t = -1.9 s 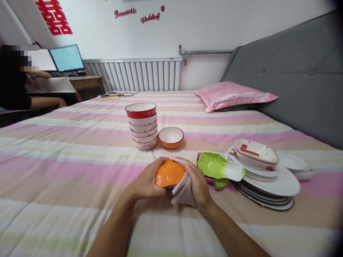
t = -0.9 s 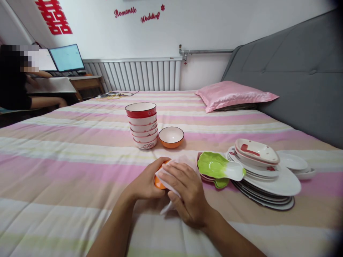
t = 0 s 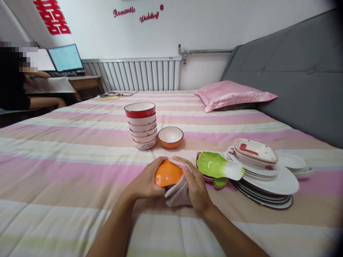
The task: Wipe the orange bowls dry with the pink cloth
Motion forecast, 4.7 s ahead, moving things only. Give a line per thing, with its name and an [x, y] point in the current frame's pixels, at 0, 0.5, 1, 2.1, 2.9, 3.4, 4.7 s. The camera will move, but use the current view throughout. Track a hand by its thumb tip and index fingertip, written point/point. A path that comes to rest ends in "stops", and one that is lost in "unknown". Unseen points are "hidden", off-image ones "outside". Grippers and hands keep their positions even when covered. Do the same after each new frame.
pink cloth: [180, 188] [184, 188] [171, 184] [184, 188] [172, 185] [167, 184] [178, 192]
left hand: [163, 190]/[172, 162] [161, 190]/[172, 163] [165, 191]/[173, 164] [162, 190]/[172, 163] [164, 191]/[173, 164] [170, 191]/[172, 163] [163, 191]/[173, 164]
right hand: [184, 166]/[171, 159] [185, 162]/[174, 158] [169, 190]/[159, 173] [185, 161]/[174, 158] [172, 187]/[161, 172] [166, 192]/[156, 176] [181, 173]/[169, 162]

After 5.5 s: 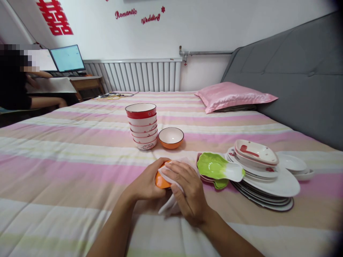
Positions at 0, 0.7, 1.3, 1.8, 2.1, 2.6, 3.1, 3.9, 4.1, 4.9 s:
pink cloth: [173, 190] [186, 188] [174, 186] [176, 186] [173, 178] [175, 177] [179, 172] [182, 176] [182, 176] [186, 183]
left hand: [165, 190]/[174, 166] [162, 191]/[172, 164] [163, 192]/[175, 166] [162, 190]/[173, 165] [164, 189]/[174, 164] [166, 190]/[176, 165] [165, 187]/[173, 163] [159, 182]/[168, 164] [158, 181]/[166, 164] [166, 175]/[167, 156]
right hand: [174, 184]/[162, 170] [187, 161]/[175, 159] [176, 183]/[165, 168] [181, 202]/[169, 165] [183, 192]/[165, 167] [176, 178]/[166, 168] [182, 175]/[172, 160] [183, 176]/[174, 157] [182, 176]/[174, 157] [183, 168]/[182, 150]

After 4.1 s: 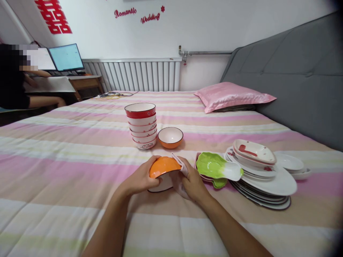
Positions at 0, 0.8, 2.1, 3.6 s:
orange bowl with white inside: [165, 173] [168, 171] [168, 167] [159, 158]
pink cloth: [181, 176] [185, 182] [179, 181] [181, 177]
left hand: [157, 180]/[165, 163] [165, 174]/[166, 156] [160, 173]/[162, 152] [148, 153]/[151, 152]
right hand: [181, 175]/[173, 156] [182, 167]/[181, 150] [180, 164]/[176, 156] [185, 162]/[186, 155]

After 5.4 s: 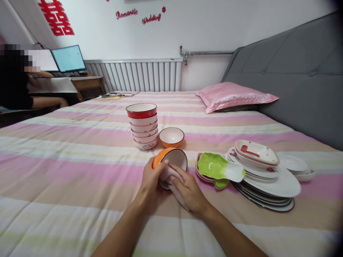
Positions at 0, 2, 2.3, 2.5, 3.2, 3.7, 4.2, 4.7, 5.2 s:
orange bowl with white inside: [171, 166] [174, 163] [176, 161] [178, 162] [173, 165] [173, 163] [173, 162] [171, 164] [167, 166]
pink cloth: [174, 180] [183, 176] [185, 188] [186, 189] [177, 186] [177, 182] [177, 178] [170, 176] [170, 176]
left hand: [168, 159]/[167, 156] [163, 155]/[167, 160] [173, 165]/[168, 154] [177, 174]/[172, 155] [170, 167]/[166, 155] [174, 170]/[166, 154] [176, 172]/[166, 150] [167, 164]/[162, 155] [160, 157]/[159, 156]
right hand: [171, 175]/[167, 162] [170, 182]/[162, 173] [179, 164]/[175, 158] [183, 162]/[180, 156] [168, 191]/[163, 176] [172, 183]/[165, 177] [173, 185]/[164, 179] [176, 188]/[161, 172] [184, 179]/[167, 170]

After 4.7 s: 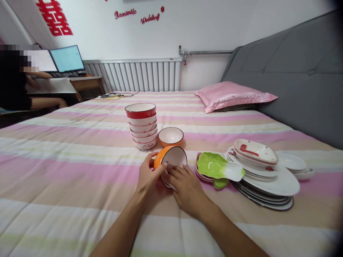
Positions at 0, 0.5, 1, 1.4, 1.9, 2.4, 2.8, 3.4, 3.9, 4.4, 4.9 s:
orange bowl with white inside: [170, 164] [166, 166] [169, 171] [173, 167] [174, 165] [176, 166] [173, 167] stops
pink cloth: [170, 176] [169, 176] [181, 168] [179, 171] [179, 176] [186, 181] [186, 176] [191, 163] [180, 162] [175, 163] [184, 162]
left hand: [167, 163]/[162, 155] [159, 157]/[158, 156] [170, 164]/[164, 156] [176, 176]/[170, 152] [175, 176]/[170, 153] [178, 179]/[172, 153] [173, 175]/[169, 153] stops
right hand: [175, 188]/[160, 171] [183, 179]/[167, 170] [189, 170]/[178, 165] [179, 175]/[173, 170] [173, 181]/[164, 176] [179, 167]/[177, 161] [185, 165]/[185, 161] [194, 167]/[195, 151] [185, 173]/[178, 154] [182, 174]/[173, 159] [188, 169]/[187, 148]

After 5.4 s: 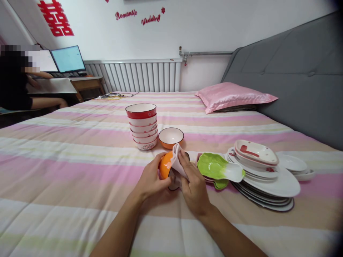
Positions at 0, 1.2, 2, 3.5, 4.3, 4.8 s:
right hand: [185, 173]/[180, 152] [187, 169]/[186, 148] [184, 174]/[174, 156] stops

